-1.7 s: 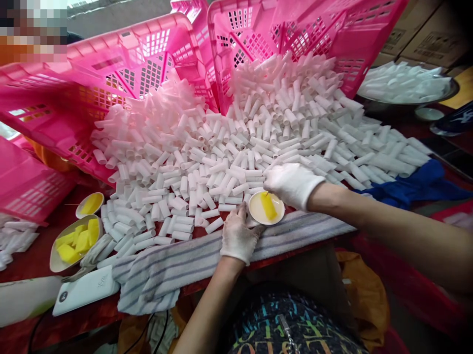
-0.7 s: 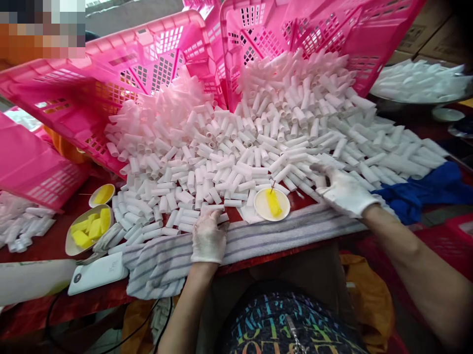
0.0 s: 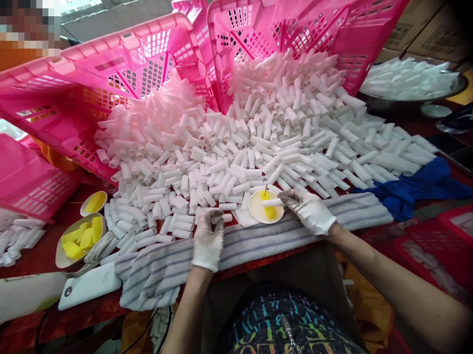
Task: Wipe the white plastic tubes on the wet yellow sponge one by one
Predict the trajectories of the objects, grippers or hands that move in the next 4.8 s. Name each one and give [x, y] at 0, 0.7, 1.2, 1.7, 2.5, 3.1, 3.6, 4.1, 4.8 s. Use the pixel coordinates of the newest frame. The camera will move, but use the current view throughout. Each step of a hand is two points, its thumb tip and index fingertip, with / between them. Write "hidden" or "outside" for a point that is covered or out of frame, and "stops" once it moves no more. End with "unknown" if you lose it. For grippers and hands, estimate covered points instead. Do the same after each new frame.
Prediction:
white plastic tube: [272, 203] [276, 209] [280, 208] [288, 224] [347, 262] hidden hidden hidden hidden
short white plastic tube: [225, 218] [228, 218] [235, 222] [264, 229] [330, 258] hidden hidden hidden hidden
white plastic tube: hidden hidden hidden hidden hidden hidden [315, 190] [275, 200] [279, 206]
short white plastic tube: hidden hidden hidden hidden hidden [212, 221] [212, 216] [235, 213] [242, 212]
left hand: [220, 219]/[219, 213] [230, 219]/[229, 209] [241, 222]/[235, 214] [277, 235]/[269, 225] [330, 238]/[331, 260] [212, 223]/[219, 218] [215, 215]/[210, 211] [241, 215]/[236, 208] [248, 214]/[243, 206]
right hand: [279, 197]/[279, 197] [281, 211]/[277, 202] [284, 206]/[297, 213] [288, 209]/[291, 213] [352, 244]/[352, 261] [333, 205]/[334, 207] [315, 190]/[307, 186] [280, 202]/[274, 194] [284, 208]/[279, 199]

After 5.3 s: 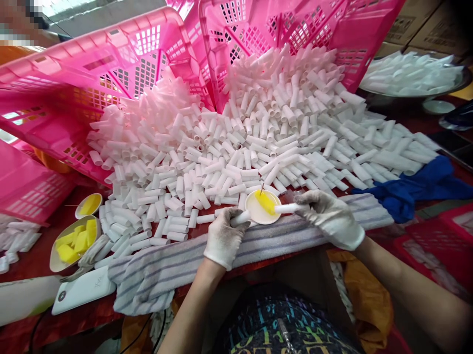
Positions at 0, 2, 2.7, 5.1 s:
white plastic tube: hidden [303, 183] [273, 203] hidden
short white plastic tube: hidden [237, 221] [237, 211] hidden
left hand: [249, 221]/[242, 212] [230, 221]/[230, 214] [240, 214]/[237, 205] [222, 214]/[225, 206]
right hand: [290, 203]/[294, 204] [301, 188]/[299, 175] [277, 207]/[273, 199] [316, 185]/[313, 170]

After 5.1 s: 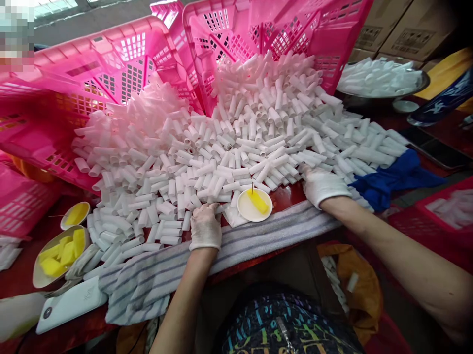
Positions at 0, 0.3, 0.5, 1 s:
white plastic tube: hidden [277, 191] [260, 193] [263, 202]
short white plastic tube: [220, 208] [222, 210] [231, 209] [230, 209]
left hand: [216, 214]/[219, 206] [225, 209]/[221, 205] [235, 209]/[231, 205] [235, 208]/[230, 204]
right hand: [304, 181]/[301, 167] [283, 189]/[278, 184] [265, 189]/[262, 187] [267, 199]/[264, 200]

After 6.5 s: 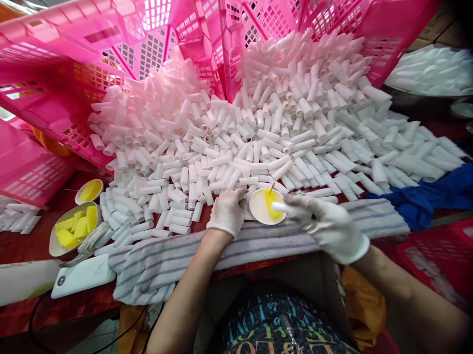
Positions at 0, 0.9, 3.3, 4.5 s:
white plastic tube: [285, 207] hidden [298, 207] hidden
short white plastic tube: hidden hidden [237, 218] [282, 235]
left hand: [243, 200]/[247, 191] [249, 196]/[241, 196] [250, 220]/[242, 211] [279, 213]/[277, 240]

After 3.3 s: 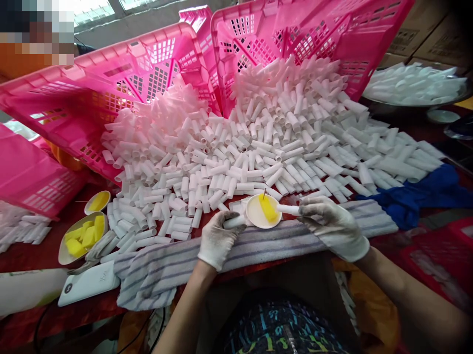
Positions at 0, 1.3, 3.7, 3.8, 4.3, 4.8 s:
short white plastic tube: [234, 222] [274, 235] hidden hidden hidden hidden
white plastic tube: hidden hidden hidden [285, 210] [269, 207] [275, 209]
left hand: [246, 224]/[239, 215] [270, 214]/[271, 240] [237, 213]/[234, 205] stops

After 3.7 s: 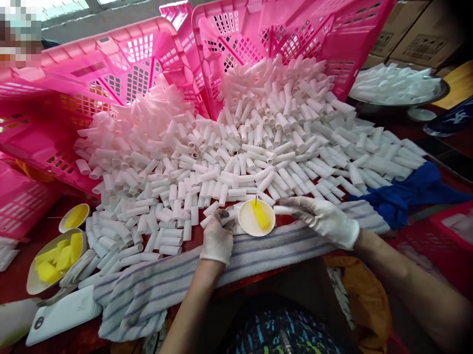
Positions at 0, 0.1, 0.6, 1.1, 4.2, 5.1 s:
white plastic tube: hidden [280, 218] [264, 214] [270, 216] hidden hidden
white plastic tube: hidden hidden hidden hidden [294, 201] [268, 216]
short white plastic tube: hidden hidden hidden hidden [235, 230] [225, 221]
left hand: [231, 222]/[228, 214] [231, 221]/[230, 211] [231, 221]/[231, 210] [231, 222]/[231, 211] [238, 233]/[234, 223] [230, 222]/[222, 213]

